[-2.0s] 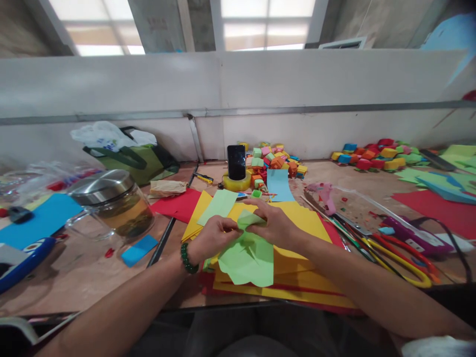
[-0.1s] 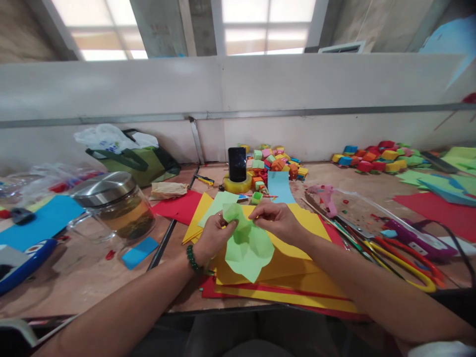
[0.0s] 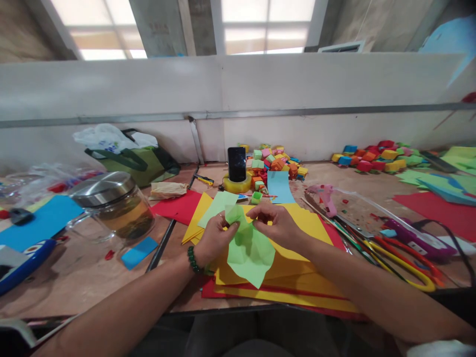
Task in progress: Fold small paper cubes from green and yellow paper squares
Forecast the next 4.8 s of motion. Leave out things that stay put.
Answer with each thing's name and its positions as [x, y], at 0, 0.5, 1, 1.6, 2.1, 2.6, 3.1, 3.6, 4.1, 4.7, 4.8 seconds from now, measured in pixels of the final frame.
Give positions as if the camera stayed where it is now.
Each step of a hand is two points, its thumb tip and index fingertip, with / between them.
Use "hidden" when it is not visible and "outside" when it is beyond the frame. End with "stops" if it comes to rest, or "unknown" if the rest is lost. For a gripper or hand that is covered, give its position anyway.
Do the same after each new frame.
green origami paper cube in progress: [248, 246] [254, 256] [255, 259] [255, 262] [255, 249] [259, 257] [258, 263] [257, 266] [255, 271] [256, 258] [258, 253]
left hand: [241, 224]/[242, 225] [245, 232]/[246, 237] [245, 232]/[242, 243] [245, 232]/[237, 245] [245, 225]/[250, 228] [246, 231]/[251, 234] [244, 233]/[240, 248] [242, 241]/[240, 250] [244, 245]/[244, 248] [243, 235]/[239, 243] [244, 234]/[241, 244]
right hand: [256, 223]/[248, 219] [254, 230]/[249, 222] [255, 231]/[252, 234] [251, 223]/[253, 229] [255, 227]/[255, 230] [255, 228]/[253, 230] [249, 231]/[245, 232] [249, 223]/[252, 230] [245, 238]/[246, 239] [257, 229]/[254, 232] [257, 228]/[252, 231]

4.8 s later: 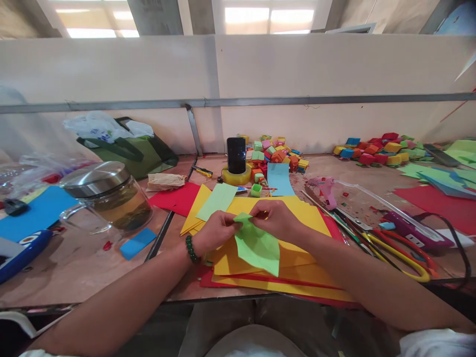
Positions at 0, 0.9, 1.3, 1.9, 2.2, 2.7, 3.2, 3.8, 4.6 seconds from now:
green origami paper cube in progress: [257, 245] [259, 251] [254, 256] [253, 255] [243, 250] [242, 248] [248, 249] [245, 248] [252, 251]
left hand: [242, 226]/[239, 236] [244, 239]/[257, 213] [248, 246]/[259, 208] [249, 244]/[253, 201] [249, 234]/[246, 201] [250, 238]/[251, 200] [253, 233]/[252, 204] [248, 238]/[254, 205] [251, 240]/[251, 203]

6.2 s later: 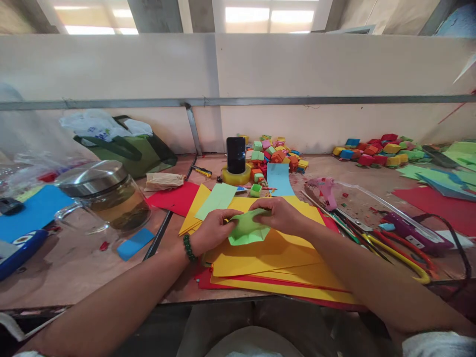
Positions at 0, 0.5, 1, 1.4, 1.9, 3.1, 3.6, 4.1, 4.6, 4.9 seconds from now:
green origami paper cube in progress: [248, 227] [245, 227] [245, 224] [247, 230] [249, 231] [244, 239] [245, 236] [247, 236] [249, 243] [244, 218]
left hand: [237, 223]/[240, 225] [229, 227]/[231, 222] [225, 228]/[230, 227] [232, 230]/[236, 228] [232, 229]/[235, 226] [240, 231]/[248, 228] [239, 228]/[244, 229] [242, 228]/[242, 231] [244, 234]/[239, 234] [237, 219]/[235, 218]
right hand: [257, 218]/[251, 217] [259, 215]/[251, 223] [256, 223]/[255, 225] [251, 219]/[249, 224] [253, 218]/[255, 225] [250, 227]/[240, 221] [253, 227]/[239, 206] [252, 226]/[241, 207] [245, 229]/[238, 214] [247, 216]/[248, 203]

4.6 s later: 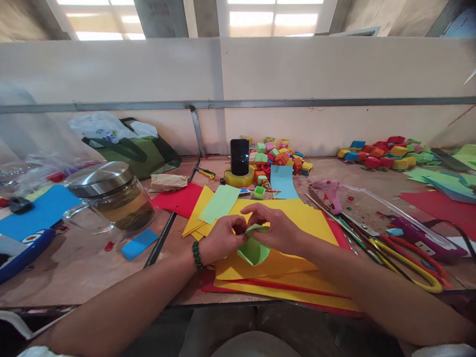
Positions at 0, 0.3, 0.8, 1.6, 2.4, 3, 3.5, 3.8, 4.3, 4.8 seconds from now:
green origami paper cube in progress: [253, 246] [248, 221] [248, 216] [248, 221] [244, 221] [244, 219] [241, 222] [244, 224] [240, 219] [241, 222]
left hand: [248, 237]/[243, 237] [241, 222]/[239, 221] [241, 221]/[237, 230] [240, 225]/[234, 229] [238, 225]/[237, 227] [239, 223]/[242, 223] [239, 221]/[244, 223] [240, 220]/[248, 226] [235, 217]/[241, 204] [237, 221]/[244, 208]
right hand: [249, 232]/[242, 216] [251, 218]/[252, 205] [259, 217]/[257, 218] [257, 210]/[260, 213] [250, 223]/[251, 226] [258, 219]/[249, 214] [253, 224]/[244, 226] [251, 227]/[252, 227] [262, 221]/[262, 221] [264, 222]/[260, 230]

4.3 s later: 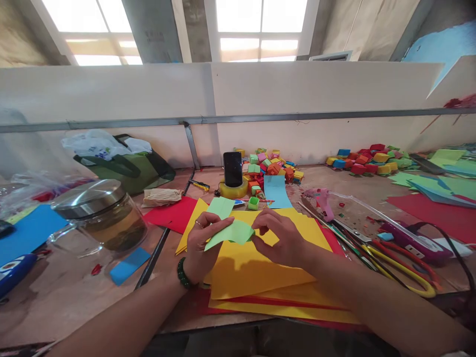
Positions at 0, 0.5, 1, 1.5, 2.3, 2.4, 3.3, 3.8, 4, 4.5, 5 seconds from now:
green origami paper cube in progress: [234, 233] [234, 236] [241, 240] [238, 237] [236, 246] [236, 247] [237, 250] [237, 249] [239, 254] [244, 250] [244, 248]
left hand: [229, 232]/[234, 218] [230, 235]/[237, 221] [236, 242]/[249, 225] [230, 232]/[239, 223] [238, 237]/[243, 232] [239, 238]/[244, 232] [234, 239]/[247, 235] [237, 242]/[233, 252] [242, 248]/[232, 254] [234, 247]/[231, 257] [237, 244]/[233, 257]
right hand: [255, 234]/[255, 234] [257, 235]/[253, 244] [252, 236]/[249, 240] [252, 221]/[252, 215] [241, 239]/[246, 236] [241, 241]/[247, 236] [245, 231]/[248, 236] [241, 236]/[244, 239] [244, 247]/[246, 245] [246, 242]/[249, 244] [245, 229]/[250, 230]

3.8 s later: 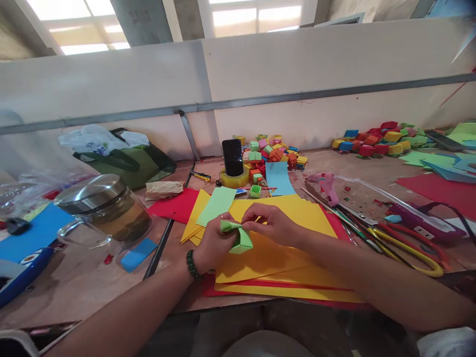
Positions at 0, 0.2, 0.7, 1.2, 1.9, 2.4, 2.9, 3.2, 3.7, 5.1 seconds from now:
green origami paper cube in progress: [239, 237] [241, 241] [246, 237] [246, 235] [249, 242] [246, 237] [246, 234] [246, 235] [248, 239] [246, 234]
left hand: [239, 230]/[235, 240] [244, 236]/[234, 242] [236, 235]/[234, 244] [239, 232]/[236, 244] [241, 235]/[245, 241] [248, 234]/[246, 210] [251, 249]/[252, 207] [251, 250]/[254, 206] [245, 255]/[263, 214] [257, 249]/[250, 203]
right hand: [241, 224]/[245, 227] [245, 234]/[248, 232] [248, 230]/[251, 231] [245, 217]/[251, 218] [242, 237]/[248, 232] [243, 226]/[246, 230] [249, 221]/[247, 225] [255, 225]/[251, 229] [256, 228]/[252, 232] [252, 220]/[253, 227]

